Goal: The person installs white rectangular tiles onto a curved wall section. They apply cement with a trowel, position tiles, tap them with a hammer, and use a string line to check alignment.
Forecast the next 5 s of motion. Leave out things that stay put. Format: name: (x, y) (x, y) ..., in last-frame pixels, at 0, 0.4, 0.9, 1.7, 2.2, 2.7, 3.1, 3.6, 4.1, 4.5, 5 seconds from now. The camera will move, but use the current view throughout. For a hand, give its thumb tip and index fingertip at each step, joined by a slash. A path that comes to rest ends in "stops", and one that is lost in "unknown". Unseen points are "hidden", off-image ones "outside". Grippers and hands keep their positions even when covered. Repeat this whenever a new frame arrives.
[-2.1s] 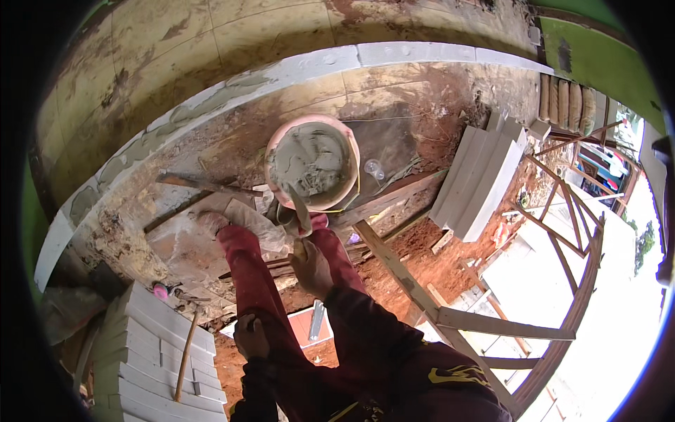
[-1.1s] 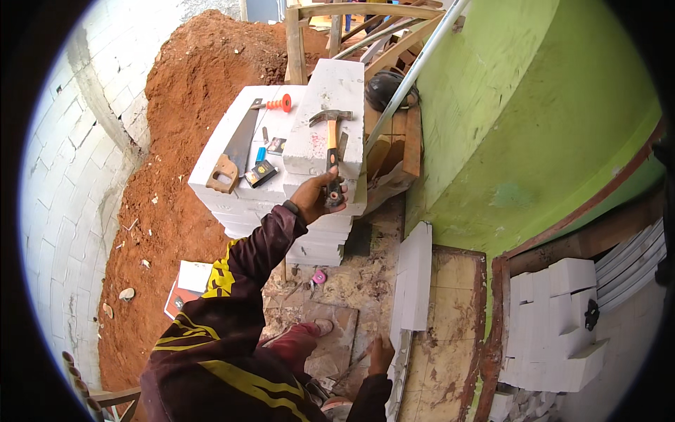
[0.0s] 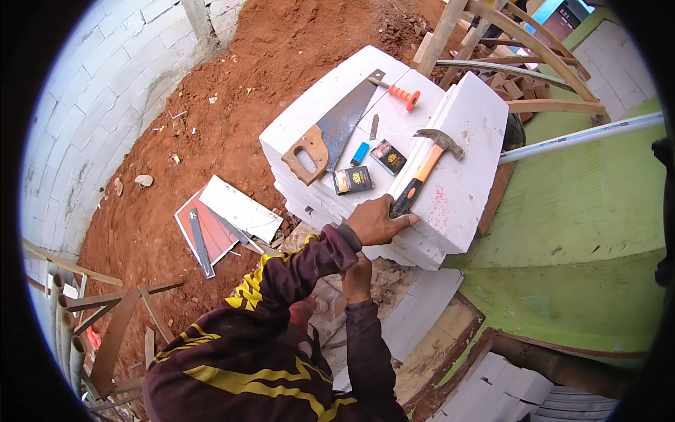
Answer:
orange and black claw hammer: (423, 172) (423, 170) (406, 164) (376, 165) (374, 177) (374, 177) (374, 177) (374, 177) hidden hidden hidden
white rectangular block: (460, 164) (460, 164) (460, 164) (460, 164) (468, 183) (439, 252) (441, 269) (445, 263) (393, 238) (357, 338) outside
left hand: (416, 223)/(386, 217) (400, 219)/(382, 198) (377, 212)/(375, 203) (367, 193)/(353, 178) (417, 244)/(399, 215) (387, 267)/(385, 255) (382, 277)/(393, 279) (359, 244)/(387, 264) (333, 219)/(341, 229) (308, 313)/(310, 313) outside/(341, 417)
right hand: (345, 252)/(341, 249) (349, 247)/(342, 246) (464, 232)/(463, 232) (462, 230)/(455, 226) (469, 261)/(462, 254) (449, 316)/(437, 301) (461, 310)/(455, 299) (428, 296)/(489, 275) (375, 321)/(430, 320) (355, 414)/(388, 414) outside

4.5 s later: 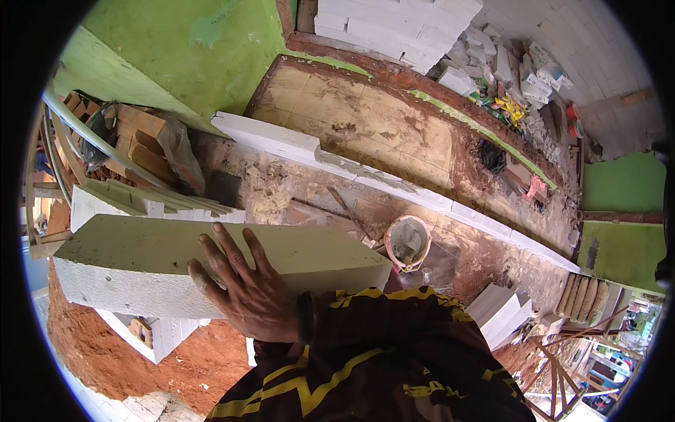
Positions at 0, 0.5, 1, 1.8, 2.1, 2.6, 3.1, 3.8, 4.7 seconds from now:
white rectangular block: (211, 266) (336, 174) (406, 148) (359, 162) (357, 162) (358, 163) (355, 162) (380, 175) (380, 175)
left hand: (250, 291)/(262, 280) (391, 216)/(390, 201) (364, 265)/(353, 251) (361, 253)/(355, 245) (360, 251)/(353, 243) (360, 251)/(352, 242) (361, 252)/(353, 243) (294, 264)/(302, 269) (168, 287)/(168, 289)
right hand: (210, 300)/(196, 259) (435, 216)/(441, 177) (439, 171)/(439, 149) (386, 178)/(382, 158) (382, 177)/(378, 158) (380, 178)/(378, 158) (378, 179)/(376, 158) (427, 218)/(428, 207) (321, 223)/(319, 217)

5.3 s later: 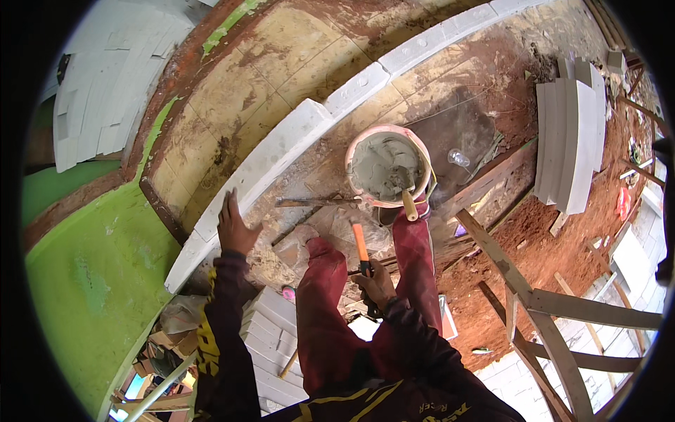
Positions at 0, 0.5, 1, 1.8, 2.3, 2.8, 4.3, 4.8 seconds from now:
orange and black claw hammer: (363, 256) (318, 204) (322, 189) (496, 220) (447, 181) (407, 149) (363, 116) (374, 115)
left hand: (264, 226)/(236, 192) (259, 181)/(240, 153) (259, 183)/(240, 155) (267, 184)/(243, 156) (265, 153)/(243, 148) (257, 168)/(230, 177) (243, 177)/(221, 183) (249, 176)/(222, 180)
right hand: (354, 275)/(360, 268) (315, 206)/(312, 209) (315, 196)/(317, 202) (496, 239)/(491, 234) (457, 196)/(449, 194) (416, 158)/(416, 164) (365, 128)/(369, 129) (367, 127)/(371, 130)

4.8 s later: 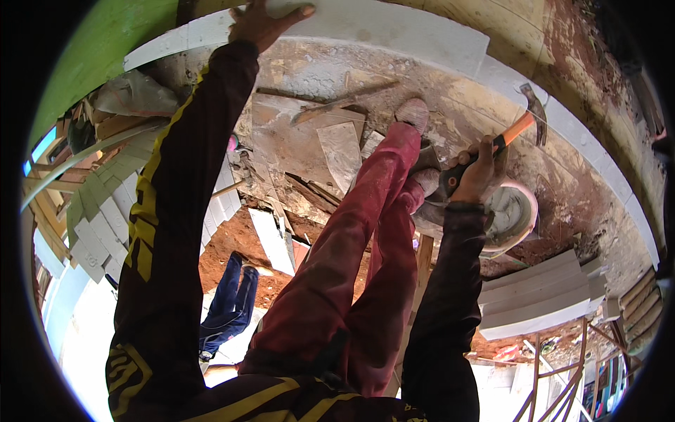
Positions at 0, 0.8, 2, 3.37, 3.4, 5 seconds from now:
orange and black claw hammer: (503, 139) (482, 149) outside (412, 106) (420, 108) (392, 26)
left hand: (307, 18)/outside (280, 17)/outside (269, 17)/(286, 39) (330, 24)/outside (328, 22)/outside outside
right hand: (484, 136)/(483, 142) (479, 210)/(491, 186) (290, 4)/(306, 2) (407, 150)/(424, 143) (407, 145)/(425, 141) (468, 240)/(473, 240)

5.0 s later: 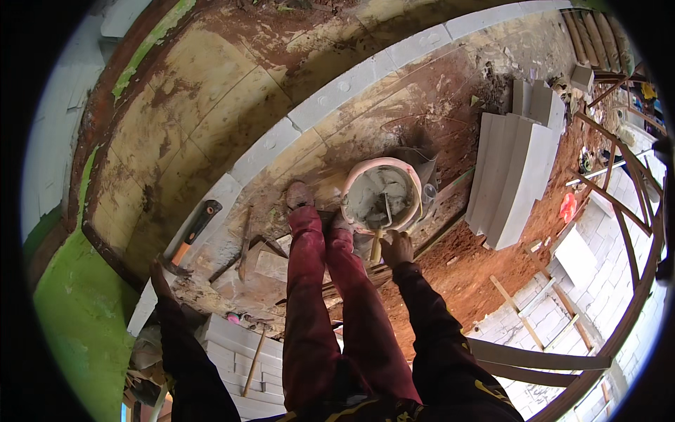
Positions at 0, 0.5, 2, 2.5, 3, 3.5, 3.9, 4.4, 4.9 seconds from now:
pink bucket of mortar: (382, 196) (382, 196) (396, 145) (395, 140) (438, 139) hidden hidden hidden hidden
left hand: (148, 260)/(145, 257) (266, 308)/(265, 304) (331, 315)/(333, 310) (428, 304)/(428, 298) (446, 191)/(441, 197) (522, 60)/(510, 65) (546, 5)/(536, 6) (570, 28)/(564, 27) (584, 33)/(578, 33)
right hand: (374, 239)/(381, 232) (400, 224)/(412, 220) (383, 186)/(391, 190) (388, 207)/(384, 194) (548, 166)/(544, 167) (535, 201)/(530, 202) (559, 143)/(552, 150) (587, 107)/(584, 113) (610, 95)/(605, 97)

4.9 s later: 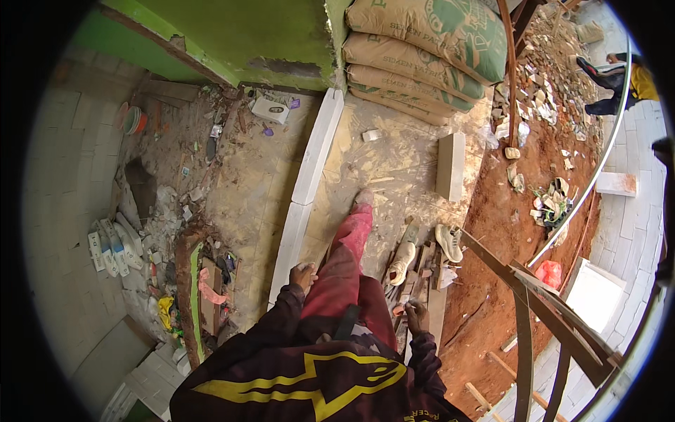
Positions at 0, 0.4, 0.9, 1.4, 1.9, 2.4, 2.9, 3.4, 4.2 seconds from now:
small metal nail: hidden hidden (329, 178) (360, 180) (367, 178) (367, 174) (448, 177) (464, 179) hidden
small white block wound with string: (370, 135) (370, 135) (370, 135) (370, 135) (370, 135) (370, 135) (370, 135) (374, 136) (303, 160)
left hand: (312, 265)/(313, 265) (328, 199)/(325, 203) (331, 179)/(328, 182) (359, 185)/(359, 181) (361, 183)/(363, 180) (362, 177)/(364, 173) (345, 168)/(342, 157) (371, 142)/(363, 133) (312, 173)/(309, 164)
right hand: (408, 302)/(407, 302) (395, 242)/(396, 240) (384, 210)/(385, 210) (363, 176)/(365, 178) (369, 174)/(369, 178) (372, 171)/(370, 174) (452, 176)/(452, 177) (461, 180)/(468, 185) (332, 167)/(330, 158)

